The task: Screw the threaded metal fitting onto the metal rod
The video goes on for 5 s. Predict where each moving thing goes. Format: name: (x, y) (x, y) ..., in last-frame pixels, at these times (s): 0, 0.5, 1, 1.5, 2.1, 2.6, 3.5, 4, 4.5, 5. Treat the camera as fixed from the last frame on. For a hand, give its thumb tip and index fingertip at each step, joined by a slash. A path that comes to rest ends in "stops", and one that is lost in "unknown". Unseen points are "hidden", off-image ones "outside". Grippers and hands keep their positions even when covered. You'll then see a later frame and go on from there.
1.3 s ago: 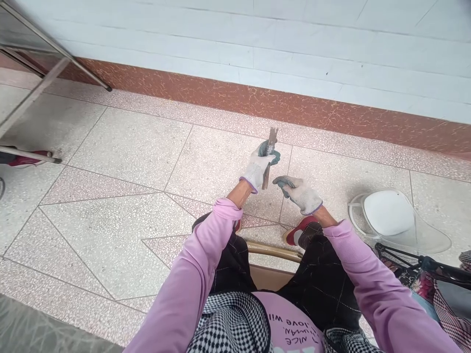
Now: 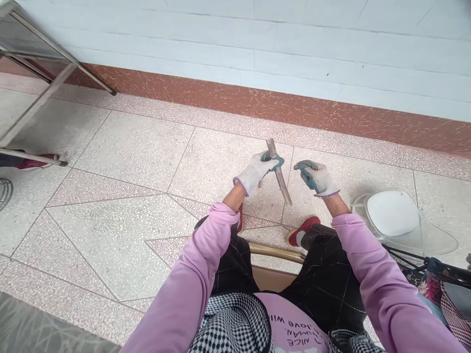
metal rod with threaded fitting: (279, 172) (282, 162) (271, 167) (275, 170) (277, 171) (278, 160) (229, 181) (221, 206) (250, 212) (253, 240)
left hand: (279, 157)/(274, 156) (273, 143)/(272, 148) (277, 156)/(274, 154) (276, 156)/(277, 153) (283, 155)/(280, 160) (282, 166)/(285, 159) (244, 180)/(244, 178) (237, 199)/(233, 204) (255, 210)/(255, 204) (258, 258)/(256, 254)
right hand: (297, 168)/(294, 169) (275, 187)/(270, 188) (285, 177)/(280, 177) (278, 184)/(280, 187) (293, 171)/(290, 173) (301, 167)/(297, 170) (273, 188)/(268, 190) unknown

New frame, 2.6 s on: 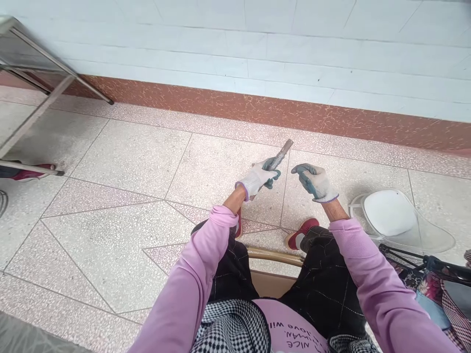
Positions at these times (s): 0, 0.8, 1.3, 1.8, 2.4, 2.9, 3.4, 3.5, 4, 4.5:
metal rod with threaded fitting: (274, 164) (226, 186) (218, 210) (247, 216) (251, 244) (257, 255) (263, 267) (259, 261) (256, 256) (251, 262)
left hand: (278, 169)/(281, 162) (240, 184)/(241, 182) (233, 203)/(230, 208) (252, 214)/(252, 208) (256, 262)/(255, 258) unknown
right hand: (296, 170)/(293, 173) (269, 192)/(265, 194) unknown

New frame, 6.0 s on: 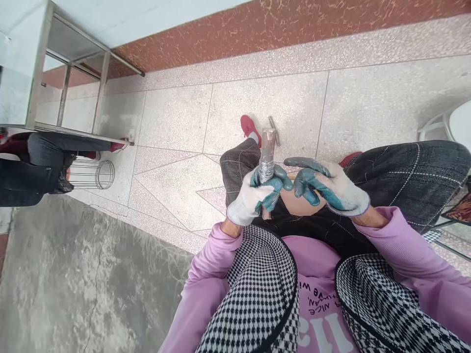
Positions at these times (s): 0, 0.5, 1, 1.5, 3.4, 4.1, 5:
metal rod with threaded fitting: (266, 172) (266, 172) (273, 175) (259, 168) (281, 179) (255, 167) (280, 144)
left hand: (282, 182)/(282, 178) (280, 181)/(281, 178) (292, 188)/(288, 182) (275, 175)/(273, 169) (276, 194)/(279, 185) (261, 155)/(261, 160) (279, 173)/(283, 164)
right hand: (301, 173)/(282, 164) (295, 182)/(286, 178) (297, 181)/(291, 183) (304, 162)/(295, 157) (300, 178)/(294, 178) (290, 176)/(286, 177) (301, 157)/(295, 149)

